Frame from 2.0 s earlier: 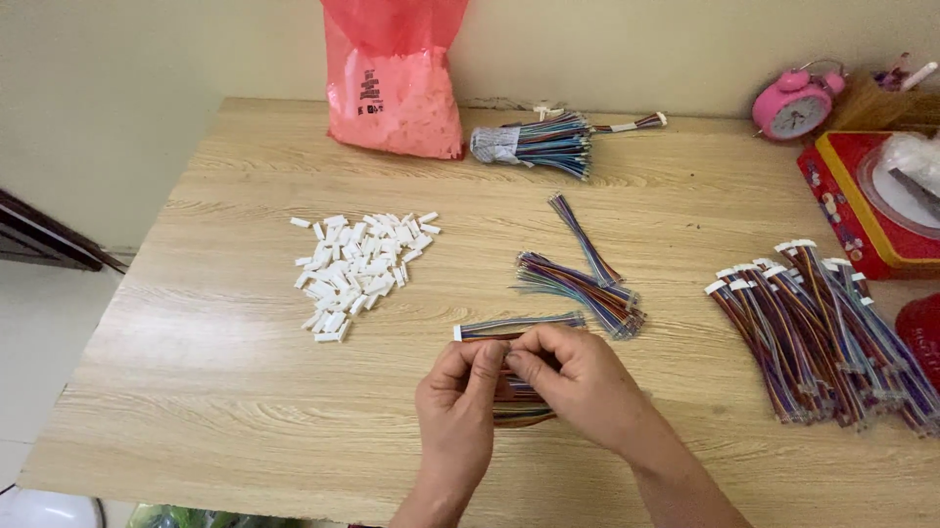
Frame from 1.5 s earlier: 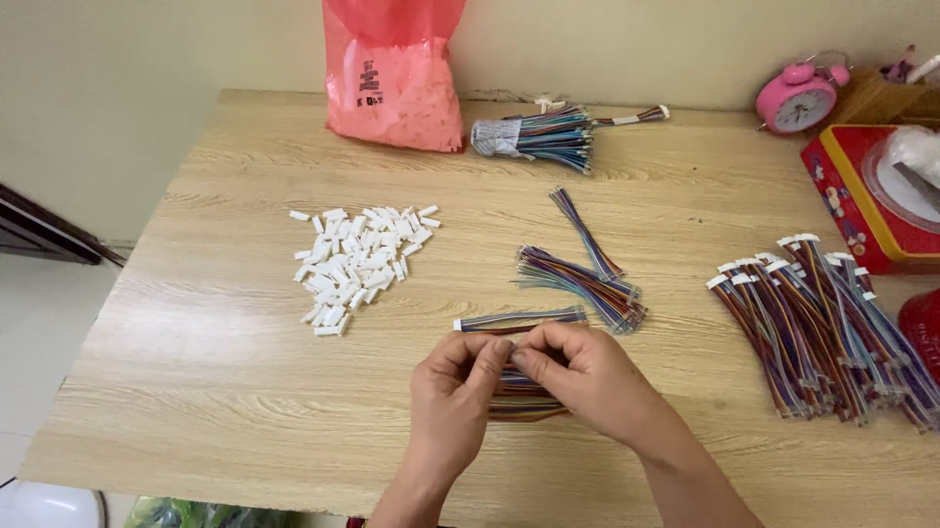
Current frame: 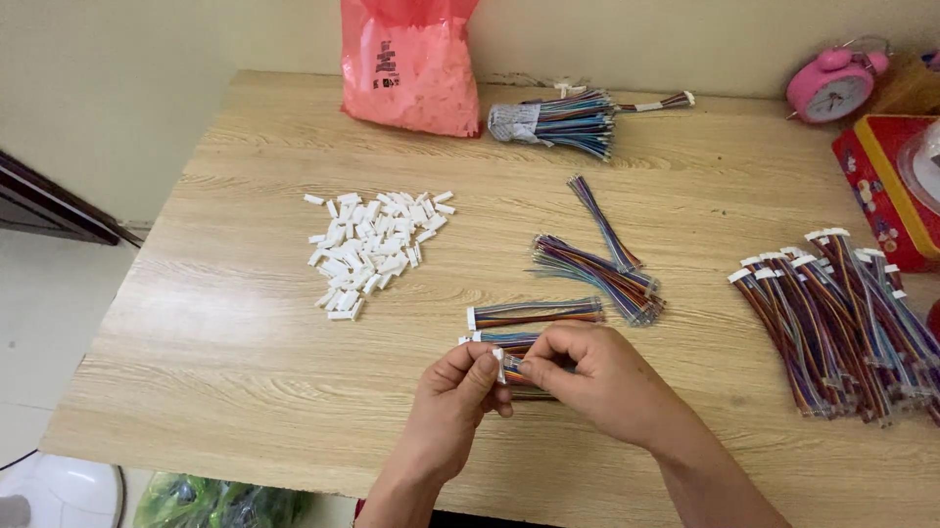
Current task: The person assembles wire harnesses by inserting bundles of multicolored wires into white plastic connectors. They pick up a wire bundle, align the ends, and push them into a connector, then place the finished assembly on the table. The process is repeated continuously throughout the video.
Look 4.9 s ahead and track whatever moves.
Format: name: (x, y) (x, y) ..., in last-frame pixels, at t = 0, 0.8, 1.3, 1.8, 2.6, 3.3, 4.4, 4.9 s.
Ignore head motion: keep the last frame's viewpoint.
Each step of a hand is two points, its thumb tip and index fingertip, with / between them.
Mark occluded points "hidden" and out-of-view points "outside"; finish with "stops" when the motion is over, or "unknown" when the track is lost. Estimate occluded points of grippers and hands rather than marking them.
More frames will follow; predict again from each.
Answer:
multicolored wire bundle: (566, 370) (595, 383) (579, 378) (598, 384) (615, 383) (604, 382) (556, 345) hidden
white plastic connector: (499, 365) (503, 364) (505, 367) (509, 369) (517, 374) (513, 377) (482, 343) hidden
multicolored wire bundle: (605, 224) (605, 224) (605, 224) (605, 224) (605, 224) (605, 224) (628, 217) (488, 296)
left hand: (490, 356)/(504, 364) (492, 356)/(510, 359) (500, 362)/(515, 361) (505, 363)/(518, 360) (516, 372)/(527, 371) (511, 372)/(522, 375) (502, 350)/(486, 316) (544, 331)/(553, 332)
right hand: (525, 365)/(534, 376) (528, 365)/(537, 364) (530, 364)/(542, 375) (534, 367)/(548, 373) (536, 371)/(550, 370) (529, 376)/(539, 372) (637, 243)/(647, 249) (563, 336)/(548, 340)

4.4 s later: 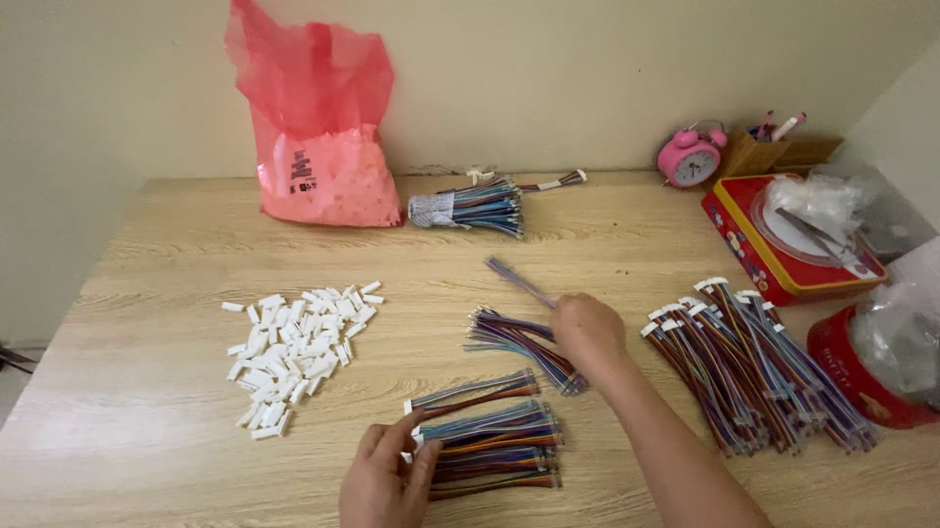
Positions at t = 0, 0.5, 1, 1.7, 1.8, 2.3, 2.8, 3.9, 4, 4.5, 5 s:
white plastic connector: (419, 437) hidden hidden hidden hidden hidden hidden hidden hidden hidden (408, 454)
multicolored wire bundle: (540, 295) (405, 406) (406, 413) (414, 402) (417, 401) (418, 399) (417, 410) (399, 431) (397, 433) (403, 434) (449, 433)
left hand: (439, 442)/(420, 408) (473, 422)/(484, 420) (468, 437)/(475, 435) (466, 434)/(472, 430) (464, 433)/(471, 431) (463, 430)/(472, 415) (466, 435)/(480, 441) (453, 433)/(471, 435) (449, 433)/(469, 433) (439, 428)/(458, 439) (359, 413)/(376, 409)
right hand: (556, 313)/(566, 317) (491, 425)/(479, 429) (490, 429)/(480, 438) (488, 436)/(479, 427) (489, 434)/(482, 427) (492, 429)/(482, 423) (490, 436)/(481, 416) (487, 441)/(477, 410) (486, 444)/(476, 410) (490, 442)/(479, 407) (527, 431)/(521, 390)

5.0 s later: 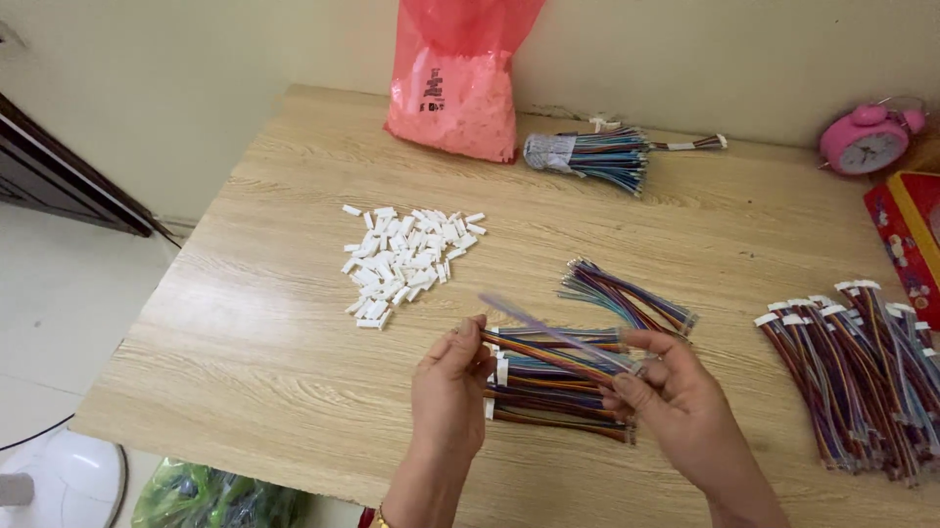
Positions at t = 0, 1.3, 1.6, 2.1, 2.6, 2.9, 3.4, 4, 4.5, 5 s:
multicolored wire bundle: (566, 352) (599, 377) (600, 379) (602, 386) (600, 384) (592, 375) (595, 377) (598, 387) stops
left hand: (465, 323)/(479, 325) (545, 370)/(553, 375) (542, 369)/(550, 370) (540, 371)/(543, 379) (542, 365)/(554, 361) (545, 366)/(556, 362) (543, 369)/(550, 368) (541, 368)/(543, 372) (546, 369)/(551, 372) (531, 360)/(549, 370)
right hand: (624, 379)/(623, 341) (565, 375)/(563, 376) (564, 378)/(563, 383) (566, 382)/(573, 379) (566, 381)/(563, 380) (562, 377)/(549, 377) (568, 374)/(560, 379) (563, 381)/(561, 390) stops

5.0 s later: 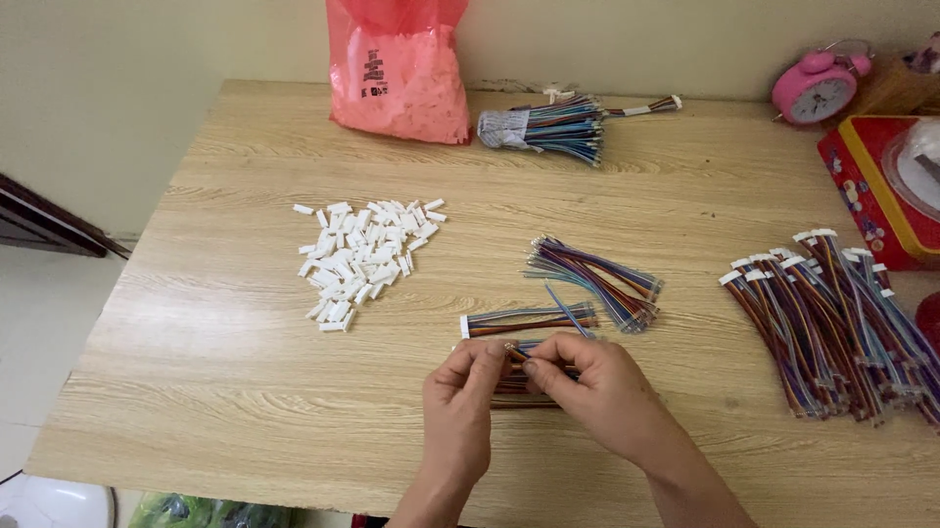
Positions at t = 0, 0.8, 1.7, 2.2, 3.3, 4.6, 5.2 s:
multicolored wire bundle: (567, 370) (573, 371) (554, 355) (589, 335) (564, 374) (594, 375) (597, 375)
left hand: (493, 347)/(513, 354) (504, 353)/(515, 366) (476, 342)/(490, 348) (428, 254)/(404, 247) (493, 374)/(498, 361) (484, 376)/(500, 348) (485, 377)/(501, 350)
right hand: (530, 367)/(529, 375) (530, 371)/(534, 378) (501, 356)/(505, 342) (542, 329)/(540, 335) (524, 374)/(521, 385) (521, 392)/(532, 401) (523, 393)/(532, 397)

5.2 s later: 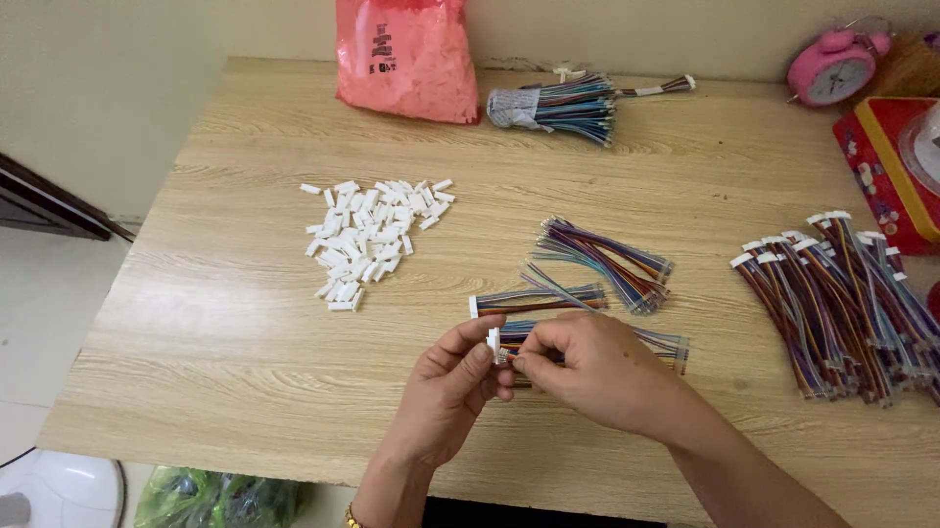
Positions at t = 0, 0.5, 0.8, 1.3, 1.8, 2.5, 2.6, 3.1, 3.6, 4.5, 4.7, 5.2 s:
multicolored wire bundle: (595, 346) (597, 344) (596, 345) (600, 343) (605, 340) (602, 342) (602, 342) (603, 341) (602, 343) (612, 339) stops
left hand: (485, 348)/(501, 323) (485, 347)/(499, 321) (487, 347)/(499, 321) (489, 347)/(501, 320) (488, 342)/(504, 319) (489, 348)/(500, 320) (490, 346)/(501, 318) (490, 343)/(502, 318) (492, 349)/(500, 320) (497, 344)/(507, 317) (497, 347)/(507, 319) (505, 349)/(515, 323)
right hand: (522, 362)/(531, 366) (527, 362)/(537, 366) (524, 360)/(535, 373) (523, 357)/(529, 361) (528, 361)/(541, 360) (525, 360)/(540, 366) (528, 363)/(545, 366) (527, 357)/(542, 363) (526, 358)/(533, 361) (535, 358)/(547, 358) (532, 353)/(539, 356) (537, 352)/(555, 358)

